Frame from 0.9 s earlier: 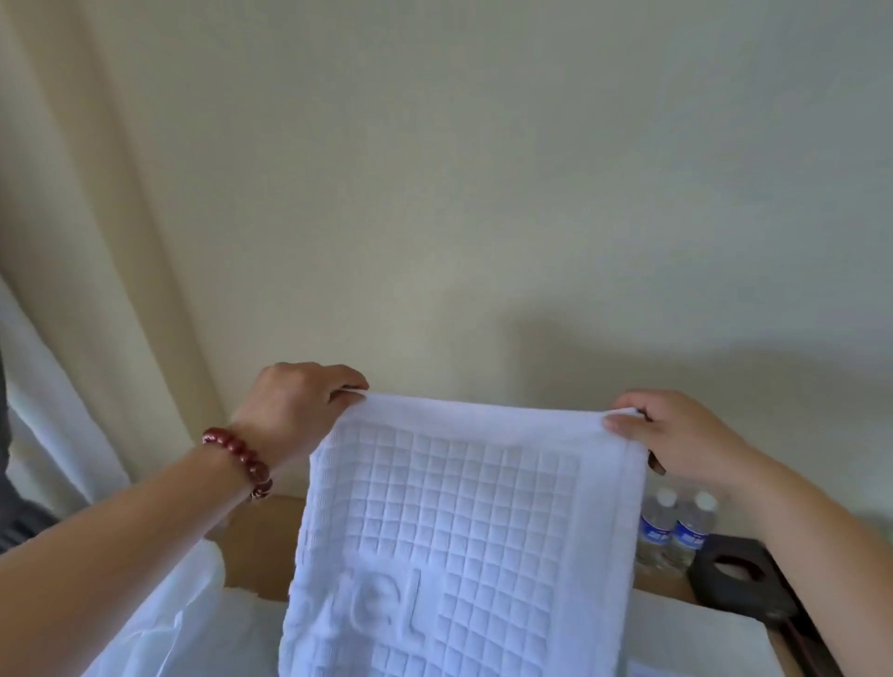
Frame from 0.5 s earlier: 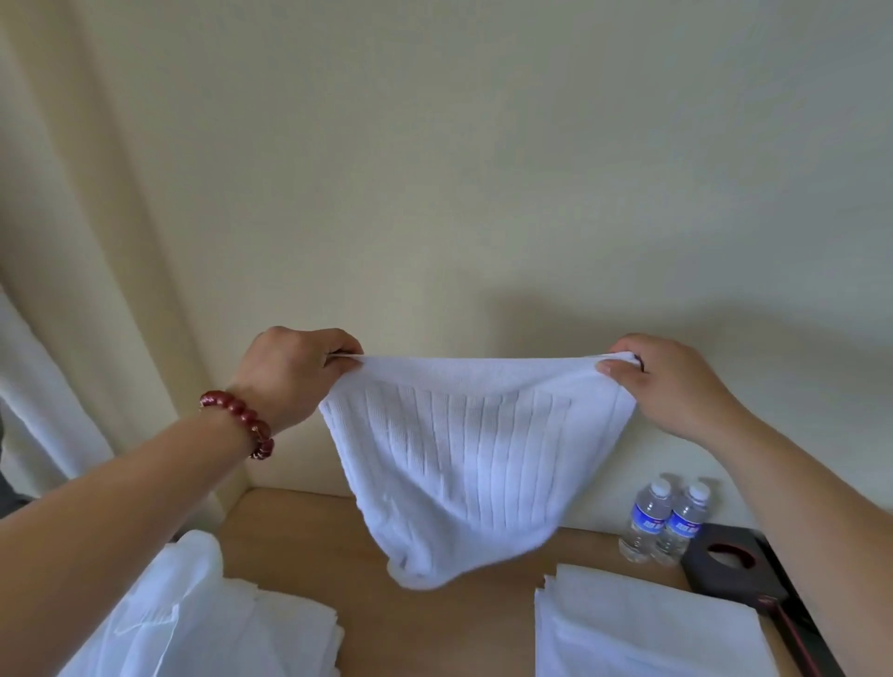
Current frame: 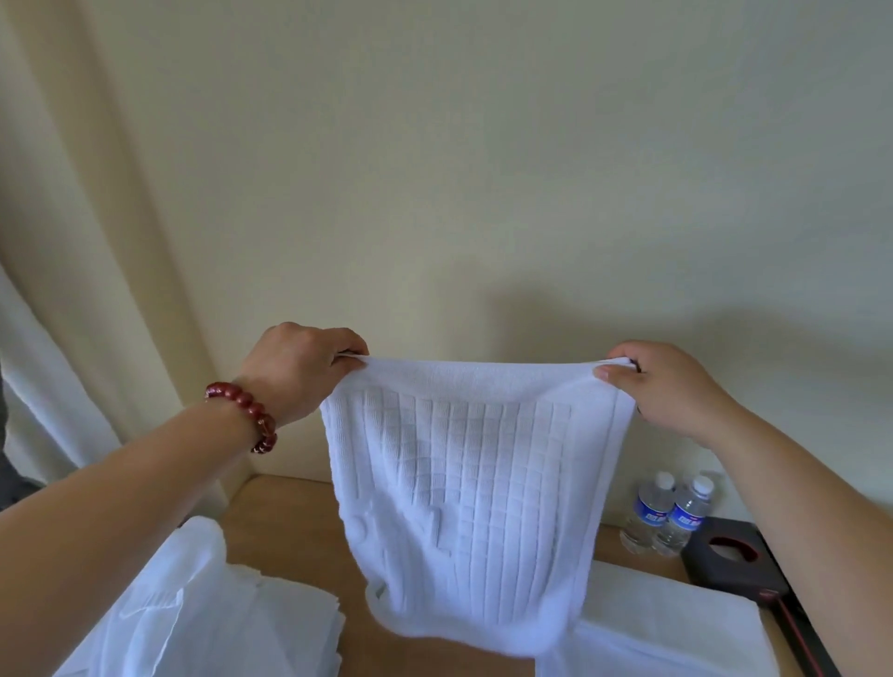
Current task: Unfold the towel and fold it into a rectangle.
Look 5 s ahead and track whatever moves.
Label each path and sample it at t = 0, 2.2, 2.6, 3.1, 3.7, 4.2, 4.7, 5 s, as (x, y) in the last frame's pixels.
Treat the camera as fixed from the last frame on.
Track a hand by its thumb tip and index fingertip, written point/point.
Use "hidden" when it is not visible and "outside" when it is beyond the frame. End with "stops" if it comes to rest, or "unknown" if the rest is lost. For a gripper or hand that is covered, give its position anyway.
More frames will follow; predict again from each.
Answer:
white grid-textured towel: (472, 500) outside (464, 661) (463, 648) (458, 649) (454, 641) (458, 636) (458, 632)
left hand: (357, 346)/(362, 341) outside (437, 674)/(415, 648) outside/(420, 649) outside/(421, 659) (408, 659)/(399, 636) (415, 656)/(399, 634) (408, 642)/(398, 628)
right hand: (600, 370)/(609, 384) outside (440, 618)/(443, 607) (384, 568)/(372, 554) (385, 557)/(384, 561) (396, 542)/(403, 546) (404, 553)/(399, 560) (412, 542)/(400, 552)

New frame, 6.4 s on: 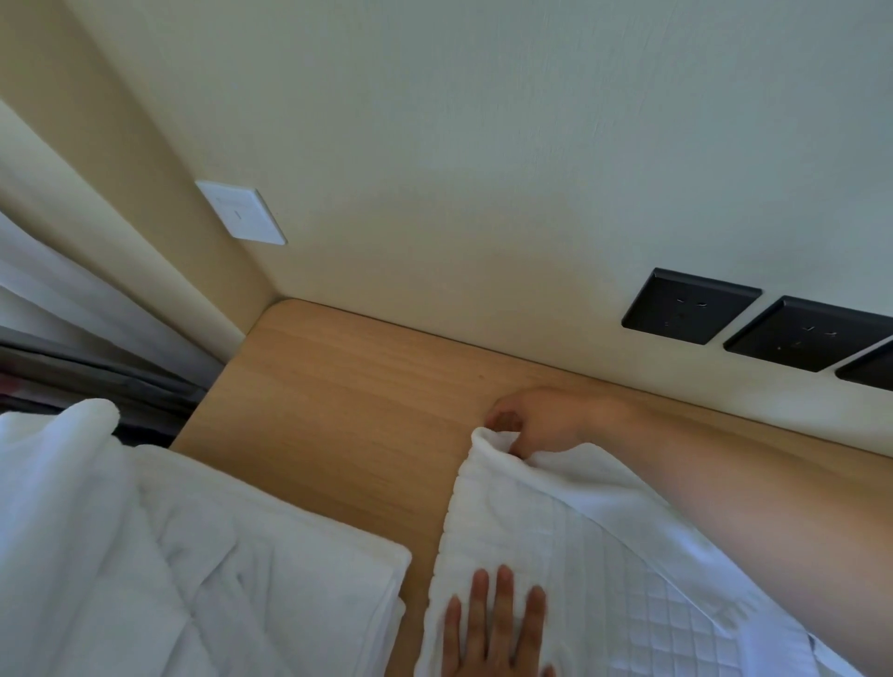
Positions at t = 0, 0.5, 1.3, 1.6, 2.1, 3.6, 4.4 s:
left hand: (549, 670)/(524, 593) (538, 635)/(514, 589) (521, 613)/(505, 569) (535, 629)/(508, 576) (531, 611)/(521, 572) (541, 652)/(520, 589) (542, 647)/(521, 581)
right hand: (508, 460)/(489, 437) (500, 423)/(489, 430) (512, 439)/(497, 448) (525, 365)/(536, 369) (538, 470)/(530, 433) (673, 494)/(664, 484) (659, 540)/(651, 478)

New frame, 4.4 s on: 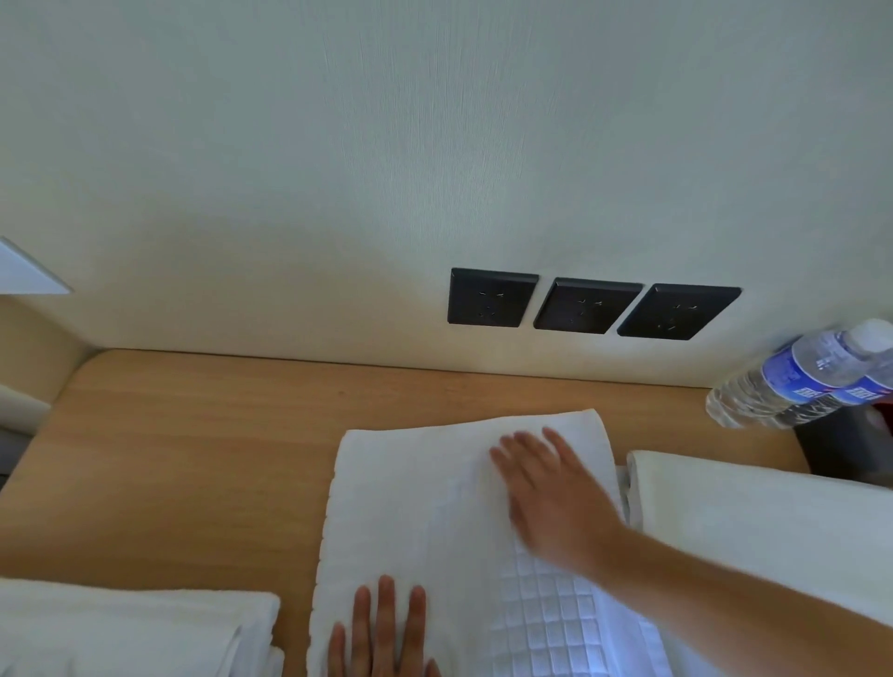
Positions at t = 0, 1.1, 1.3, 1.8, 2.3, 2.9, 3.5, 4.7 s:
white grid-textured towel: (477, 586) (476, 532) (477, 538) (483, 605) (484, 626) (487, 648) outside (478, 658)
left hand: (428, 641)/(404, 584) (453, 572)/(415, 517) (453, 576)/(413, 524) (436, 673)/(400, 596) outside outside outside outside
right hand: (517, 507)/(504, 453) (472, 455)/(489, 402) (473, 462)/(490, 406) outside/(521, 636) outside outside outside outside

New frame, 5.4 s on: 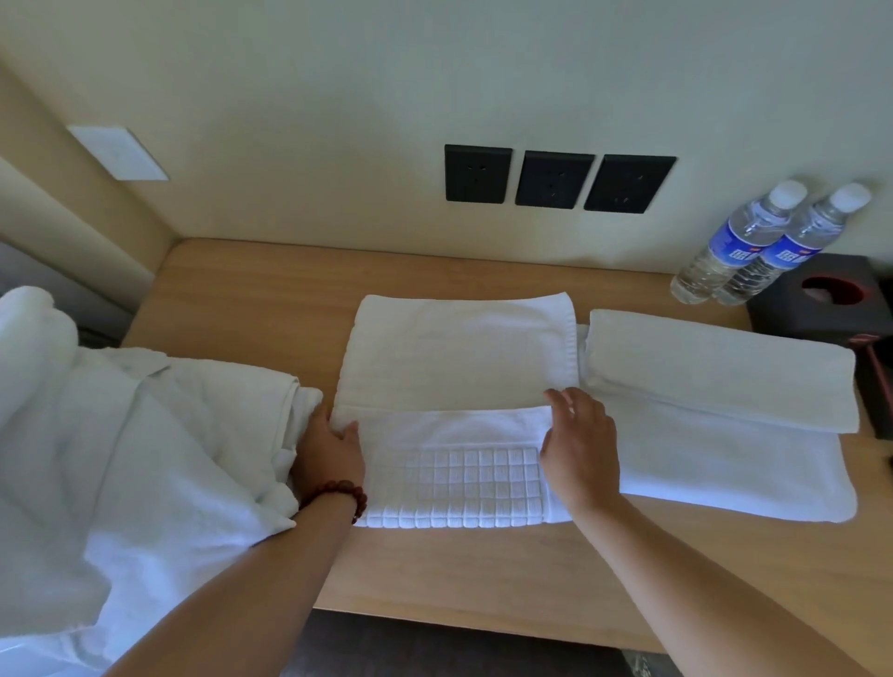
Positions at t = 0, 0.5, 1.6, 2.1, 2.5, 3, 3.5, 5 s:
white grid-textured towel: (458, 409) (458, 411) (448, 377) (447, 382) (451, 412) (450, 420) (449, 410) (447, 410)
left hand: (351, 420)/(325, 401) (437, 458)/(426, 417) (437, 409)/(413, 381) (443, 421)/(417, 395) (434, 452)/(411, 419) (394, 460)/(393, 423) (376, 426)/(375, 391) (374, 297)/(364, 290)
right hand: (561, 437)/(554, 402) (477, 475)/(484, 430) (478, 419)/(480, 379) (481, 429)/(484, 385) (482, 473)/(486, 430) (524, 431)/(534, 402) (506, 420)/(507, 395) (545, 300)/(534, 297)

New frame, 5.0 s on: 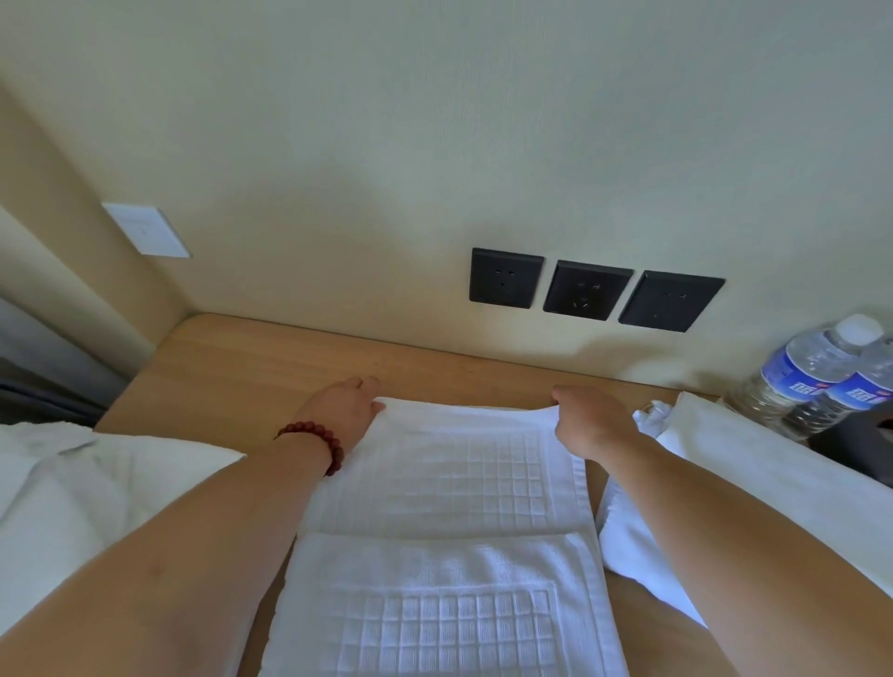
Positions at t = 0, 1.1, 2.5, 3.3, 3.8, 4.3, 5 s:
white grid-textured towel: (449, 544) (438, 647) outside (468, 596) (462, 618) (457, 626) (453, 626)
left hand: (380, 396)/(371, 387) (271, 665)/(306, 631) outside (302, 628)/(319, 609) outside/(298, 650) (400, 597)/(390, 534) (404, 596)/(378, 532)
right hand: (573, 418)/(560, 412) outside outside outside/(518, 659) outside (464, 608)/(479, 550) (535, 615)/(567, 559)

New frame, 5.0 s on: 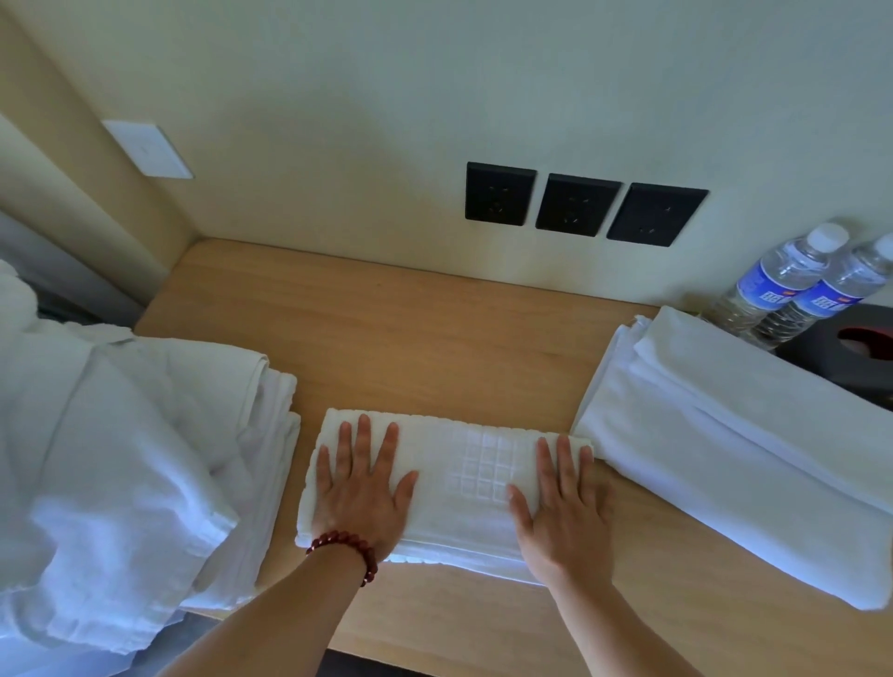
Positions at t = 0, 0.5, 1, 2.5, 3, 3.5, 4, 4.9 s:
white grid-textured towel: (449, 493) (456, 495) (454, 493) (676, 426) outside (781, 467) (486, 413) (469, 347)
left hand: (408, 469)/(385, 422) (366, 480)/(324, 443) (345, 449)/(303, 449) (502, 289)/(454, 303) (789, 173)/(717, 214) (656, 353)/(612, 353) (368, 362)/(337, 383) (371, 316)/(348, 322)
right hand: (518, 485)/(548, 445) (541, 490)/(580, 452) (537, 482)/(559, 489) (852, 450)/(859, 444) outside outside (620, 404)/(631, 392) (584, 341)/(589, 332)

